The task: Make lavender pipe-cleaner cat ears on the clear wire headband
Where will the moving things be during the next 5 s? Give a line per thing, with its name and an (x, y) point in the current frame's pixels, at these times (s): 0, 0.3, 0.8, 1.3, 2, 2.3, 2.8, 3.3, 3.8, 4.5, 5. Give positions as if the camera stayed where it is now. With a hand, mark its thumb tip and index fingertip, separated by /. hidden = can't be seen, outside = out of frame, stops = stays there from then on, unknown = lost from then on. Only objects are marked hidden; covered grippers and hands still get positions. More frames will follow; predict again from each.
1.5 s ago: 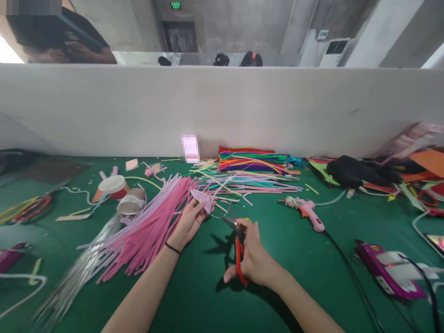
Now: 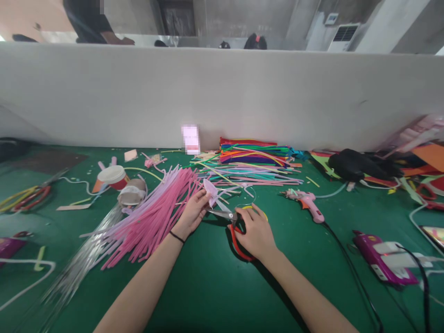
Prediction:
scissors with red and yellow handles: (237, 225) (240, 223) (238, 225) (237, 227) (238, 226) (238, 226) (236, 228) (235, 229) (233, 229) (233, 230) (258, 234)
clear wire headband with lavender ear: (211, 191) (217, 188) (216, 188) (215, 189) (215, 189) (214, 189) (211, 193) (208, 197) (206, 197) (206, 197) (185, 181)
left hand: (212, 195)/(213, 191) (216, 204)/(215, 192) (220, 205)/(218, 196) (220, 204)/(216, 196) (218, 204)/(216, 196) (219, 204)/(217, 197) (209, 192)/(217, 193) (208, 194)/(217, 190) (206, 193)/(215, 189) (206, 193)/(215, 191) (183, 178)/(198, 178)
right hand: (232, 224)/(235, 210) (236, 222)/(239, 208) (233, 225)/(237, 210) (234, 226)/(235, 212) (232, 225)/(237, 213) (232, 224)/(237, 218) (231, 227)/(237, 224) (236, 228)/(237, 224) (228, 228)/(242, 225) (227, 229)/(242, 228) (250, 227)/(264, 233)

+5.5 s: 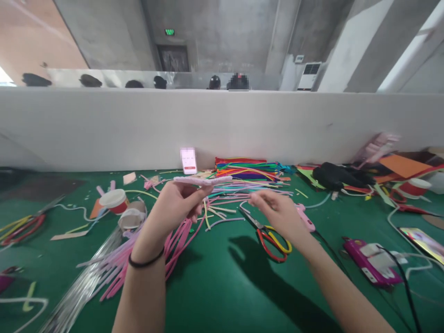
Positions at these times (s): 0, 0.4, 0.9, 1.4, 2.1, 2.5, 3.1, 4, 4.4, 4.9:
clear wire headband with lavender ear: (194, 182) (229, 169) (243, 163) (230, 182) (232, 183) (223, 191) (217, 192) (217, 189) (219, 196) (217, 221)
left hand: (211, 192)/(213, 189) (226, 189)/(226, 179) (226, 191)/(228, 194) (220, 179)/(221, 183) (223, 183)/(223, 184) (217, 188)/(215, 183) (211, 186)/(204, 180) (206, 182)/(208, 185) (207, 184)/(209, 187) (208, 193)/(207, 199)
right hand: (255, 199)/(251, 203) (251, 176)/(247, 179) (259, 166)/(257, 170) (244, 177)/(245, 185) (234, 187)/(234, 189) (226, 195)/(228, 199) (229, 193)/(230, 198) (230, 189)/(230, 194) (232, 197)/(232, 203) (233, 219)/(227, 219)

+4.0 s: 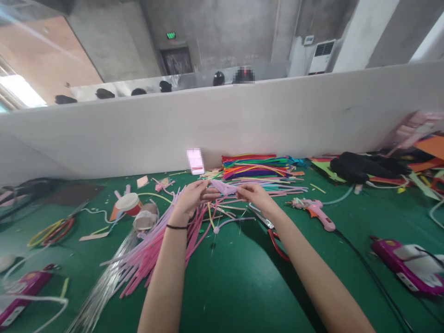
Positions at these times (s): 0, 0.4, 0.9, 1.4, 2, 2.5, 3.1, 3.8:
clear wire headband with lavender ear: (223, 189) (226, 196) (226, 221) (233, 219) (235, 228) stops
left hand: (212, 182)/(213, 185) (213, 184)/(215, 187) (214, 193)/(214, 199) (216, 222)/(217, 222) (221, 225)/(222, 226) (221, 229)/(221, 231) (221, 222)/(219, 230) (223, 223)/(222, 231)
right hand: (236, 189)/(237, 194) (239, 196)/(240, 202) (242, 218)/(237, 219) (253, 216)/(251, 216) (249, 225)/(248, 222) (249, 223)/(247, 224) (244, 220)/(244, 224) (242, 222)/(244, 226)

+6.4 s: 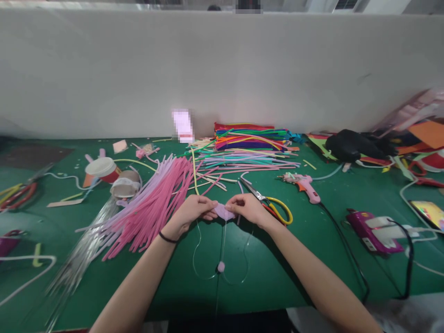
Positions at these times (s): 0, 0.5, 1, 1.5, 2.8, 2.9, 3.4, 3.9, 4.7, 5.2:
clear wire headband with lavender ear: (224, 213) (224, 212) (218, 190) (220, 201) (219, 204) (221, 200) (220, 196) (221, 200) (221, 202) (221, 204)
left hand: (220, 203)/(217, 210) (220, 211)/(218, 214) (211, 195)/(211, 193) (214, 199)/(216, 195) (215, 199)/(216, 203) (214, 198)/(214, 202) (211, 192)/(210, 196) (214, 196)/(211, 199) (217, 201)/(214, 204) (218, 200)/(219, 206)
right hand: (225, 208)/(226, 210) (225, 208)/(227, 210) (236, 189)/(232, 188) (232, 196)/(232, 198) (227, 197)/(227, 203) (231, 191)/(229, 199) (230, 193)/(228, 196) (227, 201)/(227, 201) (225, 202)/(226, 202) (223, 203)/(227, 204)

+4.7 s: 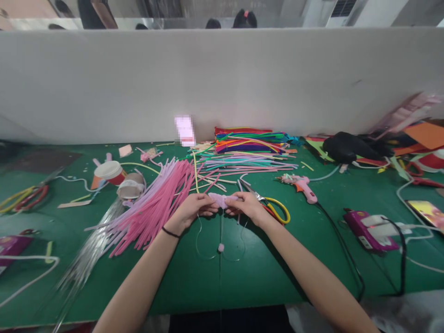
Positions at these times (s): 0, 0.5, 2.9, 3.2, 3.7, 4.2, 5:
clear wire headband with lavender ear: (221, 202) (221, 204) (220, 205) (218, 206) (219, 203) (220, 202) (221, 186)
short lavender pipe cleaner piece: (239, 218) (239, 218) (239, 218) (244, 206) (222, 197) (232, 189) (251, 173)
right hand: (225, 201)/(226, 202) (223, 203)/(226, 204) (232, 213)/(236, 208) (245, 195)/(246, 195) (230, 204)/(228, 206) (243, 194)/(239, 195) (256, 182)/(255, 183)

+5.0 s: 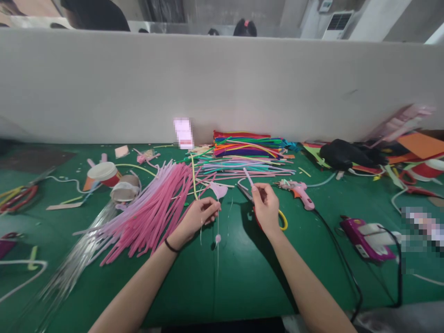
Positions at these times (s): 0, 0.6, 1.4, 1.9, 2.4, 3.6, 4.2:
clear wire headband with lavender ear: (219, 191) (228, 200) (230, 200) (226, 201) (226, 202) (222, 206) (220, 202)
short lavender pipe cleaner piece: (249, 179) (233, 193) (233, 197) (232, 188) (235, 206) (228, 212) (224, 207)
left hand: (222, 204)/(219, 212) (198, 200)/(205, 193) unknown
right hand: (254, 188)/(253, 189) (247, 197)/(243, 197) (239, 201)/(241, 201) (245, 195)/(241, 192) (248, 204)/(243, 205) (228, 213)/(226, 212) (227, 209)/(221, 209)

